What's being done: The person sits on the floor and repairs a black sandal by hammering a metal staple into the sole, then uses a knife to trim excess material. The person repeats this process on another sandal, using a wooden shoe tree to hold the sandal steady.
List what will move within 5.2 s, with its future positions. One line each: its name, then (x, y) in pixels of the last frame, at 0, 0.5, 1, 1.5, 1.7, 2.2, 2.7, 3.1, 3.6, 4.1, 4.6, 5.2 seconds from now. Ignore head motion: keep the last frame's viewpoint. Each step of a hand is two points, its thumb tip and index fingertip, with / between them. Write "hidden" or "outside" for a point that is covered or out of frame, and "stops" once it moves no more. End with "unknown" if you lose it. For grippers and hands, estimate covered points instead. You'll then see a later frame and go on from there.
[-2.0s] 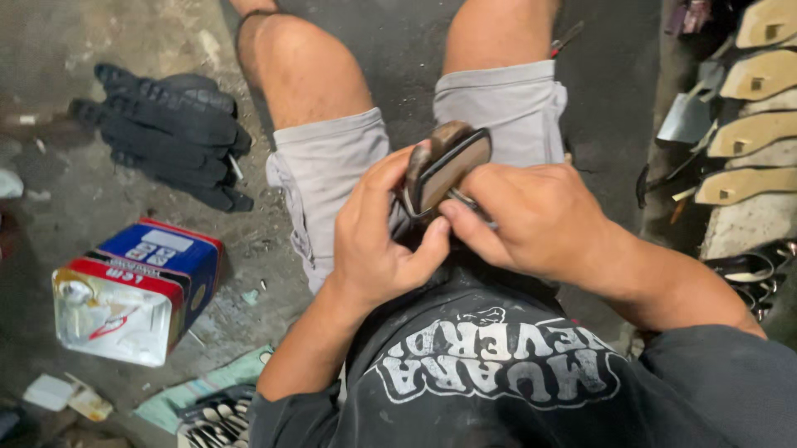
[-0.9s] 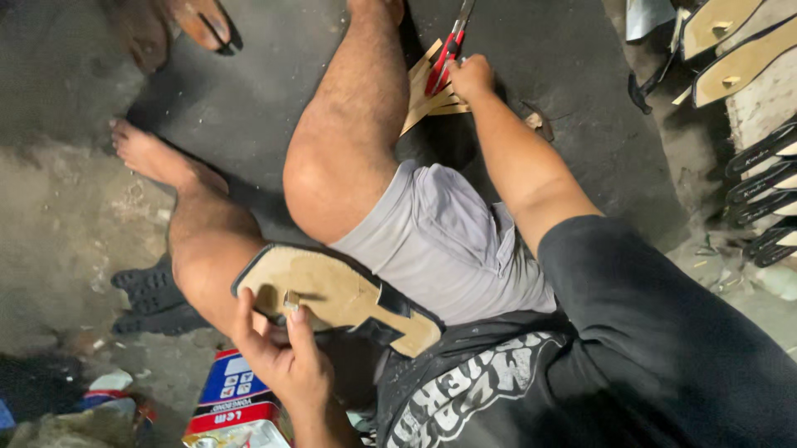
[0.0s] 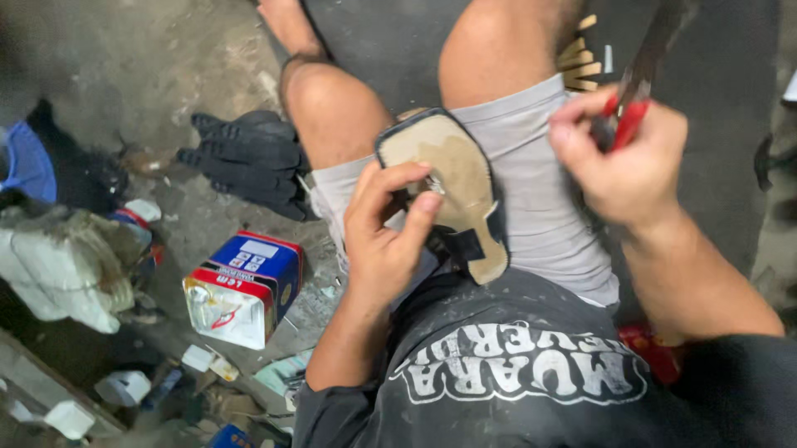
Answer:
black toe-loop sandal with tan underside: (448, 193) (431, 230) (432, 229) (429, 231) (429, 230) (424, 230) (430, 226) (431, 222) (425, 229) (460, 233) (461, 230) (465, 202)
brown wooden shoe last: (413, 117) (406, 169) (400, 168) (396, 172) (399, 171) (388, 169) (400, 173) (407, 177) (398, 176) (443, 178) (450, 161) (532, 152)
red utility knife: (633, 100) (488, 205) (486, 215) (482, 201) (478, 194) (492, 250) (488, 243) (484, 236) (487, 244) (555, 161) (560, 152) (681, 119)
left hand: (429, 206)/(420, 183) (429, 255)/(415, 245) (420, 243)/(418, 238) (423, 247)/(417, 243) (427, 248)/(418, 242) (416, 244)/(415, 235) (426, 254)/(421, 237) (431, 258)/(422, 249) (421, 253)/(417, 247) (444, 264)/(436, 255) (439, 237)/(427, 243) (442, 169)/(439, 146)
right hand: (564, 129)/(568, 127) (451, 238)/(451, 235) (445, 232)/(454, 225) (451, 244)/(449, 234) (452, 230)/(452, 227) (500, 265)/(492, 239) (493, 259)/(490, 235) (489, 259)/(487, 243) (495, 263)/(493, 261) (474, 243)/(516, 183) (472, 217)/(517, 181) (676, 96)/(674, 95)

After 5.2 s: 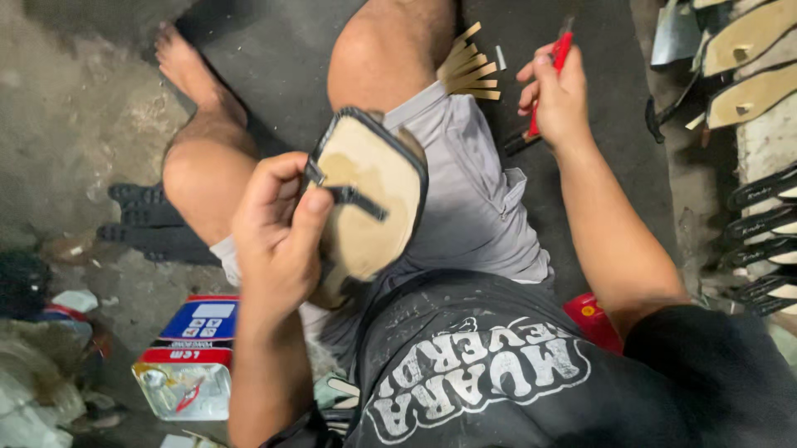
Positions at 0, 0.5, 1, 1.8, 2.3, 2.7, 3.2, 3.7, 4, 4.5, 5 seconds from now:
black toe-loop sandal with tan underside: (361, 209) (369, 190) (318, 192) (311, 195) (305, 186) (311, 200) (293, 217) (289, 211) (290, 207) (309, 191) (308, 215)
brown wooden shoe last: (408, 143) (340, 175) (290, 177) (272, 182) (267, 172) (271, 185) hidden hidden hidden hidden (264, 208)
red utility knife: (552, 75) (467, 46) stops
wooden-handled hammer: (518, 143) (541, 123) (541, 75) (432, 154) (553, 193) (508, 246) (525, 247) (393, 241) (510, 267) (545, 61) (533, 124)
left hand: (326, 184)/(319, 161) (332, 253)/(313, 169) (241, 235)/(196, 212) (247, 225)/(205, 209) (246, 224)/(201, 209) (251, 220)/(210, 213) (228, 227)/(205, 218) (226, 220)/(205, 208) (223, 218)/(207, 206) (210, 231)/(192, 208) (218, 251)/(197, 232)
right hand: (540, 56)/(540, 55) (501, 115)/(517, 108) (540, 102)/(548, 82) (457, 187)/(456, 198) (524, 228)/(493, 210) (552, 284)/(502, 224) (450, 220)/(426, 215) (412, 242)/(388, 232) (424, 232)/(400, 225) (544, 101)/(550, 59) (488, 103)/(488, 101)

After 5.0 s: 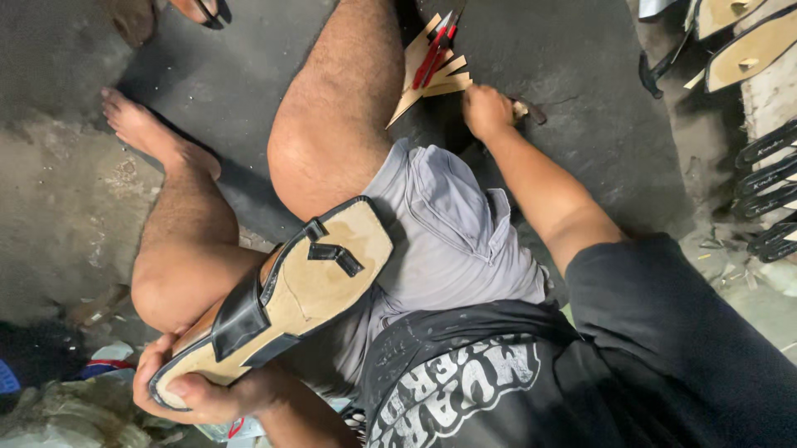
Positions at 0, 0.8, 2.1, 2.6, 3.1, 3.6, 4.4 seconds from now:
black toe-loop sandal with tan underside: (274, 301) (278, 293) (272, 313) (247, 391) (150, 442) (444, 27) outside
brown wooden shoe last: (224, 309) (265, 259) (249, 252) (301, 290) (384, 304) (391, 288) (391, 288)
flat tan shank strip: hidden (455, 91) (286, 306) hidden hidden hidden hidden
left hand: (178, 384)/(159, 352) (196, 365)/(172, 336) (221, 327)/(178, 326) outside/(176, 354) outside (308, 282)/(285, 241) (324, 237)/(307, 209)
right hand: (465, 95)/(465, 91) (486, 101)/(481, 92) (362, 268)/(339, 192) (359, 362)/(300, 372) (435, 364)/(374, 334) (514, 144)/(491, 112) (784, 76)/(770, 62)

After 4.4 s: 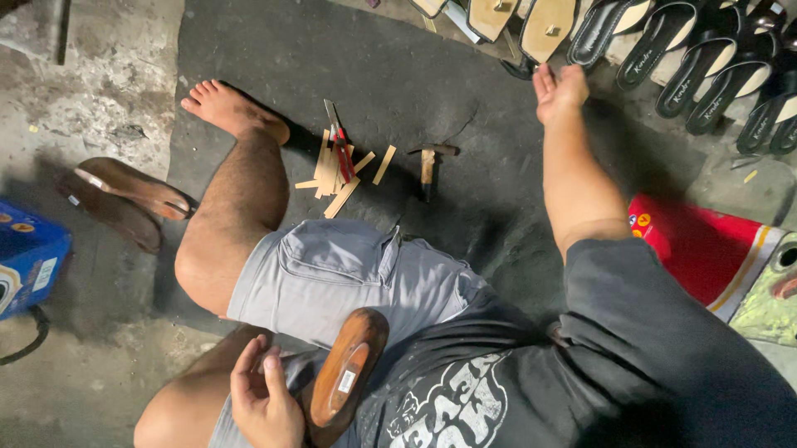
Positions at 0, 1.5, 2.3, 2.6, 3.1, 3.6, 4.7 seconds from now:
black toe-loop sandal with tan underside: (548, 27) outside (300, 383) (310, 423) outside outside outside
brown wooden shoe last: (346, 371) (317, 338) (342, 370) (354, 403) (351, 434) (347, 437) (338, 420)
left hand: (272, 357)/(255, 342) outside (265, 427)/(298, 361) (269, 442)/(315, 368) outside/(237, 427) outside outside/(247, 440)
right hand: (570, 43)/(556, 39) (357, 352)/(319, 330) (310, 361)/(285, 341) (279, 400)/(226, 373) (277, 403)/(262, 390) (308, 420)/(283, 386) (281, 414)/(272, 406)

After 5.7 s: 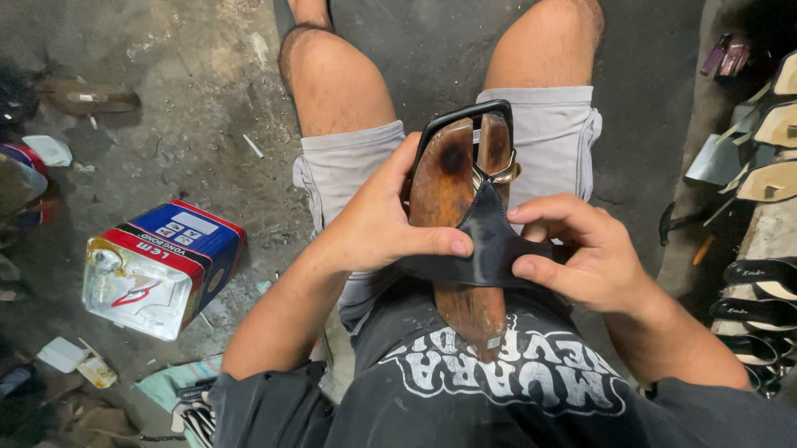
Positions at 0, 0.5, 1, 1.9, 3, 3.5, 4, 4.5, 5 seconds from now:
black toe-loop sandal with tan underside: (476, 230) (461, 246) (467, 251) (469, 229) (519, 207) (572, 221) (568, 225) (466, 198) (431, 219)
brown wooden shoe last: (463, 230) (457, 234) (460, 233) (458, 224) (525, 220) (576, 257) (574, 258) (460, 183) (425, 215)
left hand: (469, 250)/(463, 138) (476, 213)/(460, 161) (476, 238)/(461, 164) (470, 258)/(460, 146) (461, 227)/(454, 244) (494, 281)/(534, 250) (500, 264)/(541, 251) (480, 289)/(425, 174) (402, 270)/(411, 172)
right hand: (518, 266)/(517, 215) (529, 279)/(499, 236) (527, 238)/(523, 165) (498, 260)/(469, 163) (577, 207)/(538, 141) (619, 261)/(561, 142) (618, 270)/(557, 149) (494, 239)/(488, 131) (500, 244)/(507, 244)

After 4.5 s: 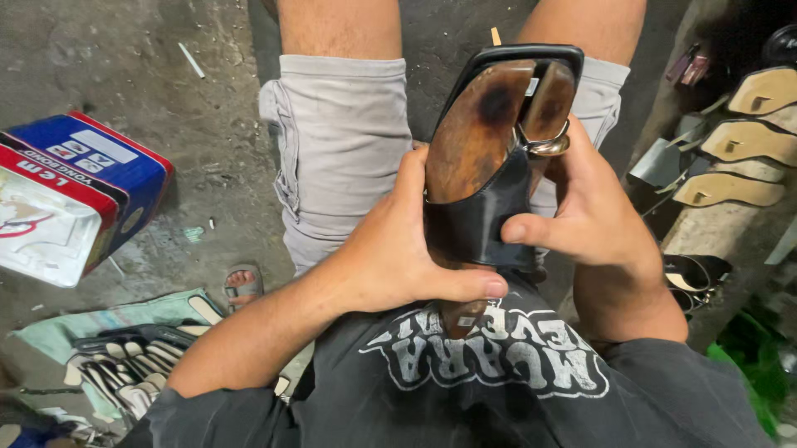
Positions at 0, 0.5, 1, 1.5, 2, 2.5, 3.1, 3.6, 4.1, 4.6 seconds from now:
black toe-loop sandal with tan underside: (492, 187) (434, 200) (424, 203) (470, 187) (452, 136) (489, 141) (502, 132) (481, 98) (489, 128) (539, 103)
brown wooden shoe last: (488, 168) (428, 194) (415, 196) (440, 201) (469, 126) (502, 43) (509, 88) (501, 71) (497, 59) (546, 38)
red utility knife: hidden hidden hidden hidden hidden hidden (593, 85) (593, 85) (562, 108) (595, 127)
left hand: (494, 293)/(447, 150) (405, 258)/(420, 142) (376, 257)/(419, 166) (405, 242)/(420, 114) (467, 182)/(434, 97) (452, 164)/(417, 64) (476, 158)/(456, 91) (466, 68)/outside (467, 108)/(468, 82) (514, 112)/(526, 85)
right hand: (516, 239)/(527, 113) (499, 238)/(504, 238) (480, 227)/(478, 225) (493, 254)/(426, 224) (464, 208)/(468, 178) (477, 225)/(489, 158) (506, 177)/(531, 184) (640, 66)/(627, 81) (569, 91)/(574, 81) (608, 124)/(624, 112)

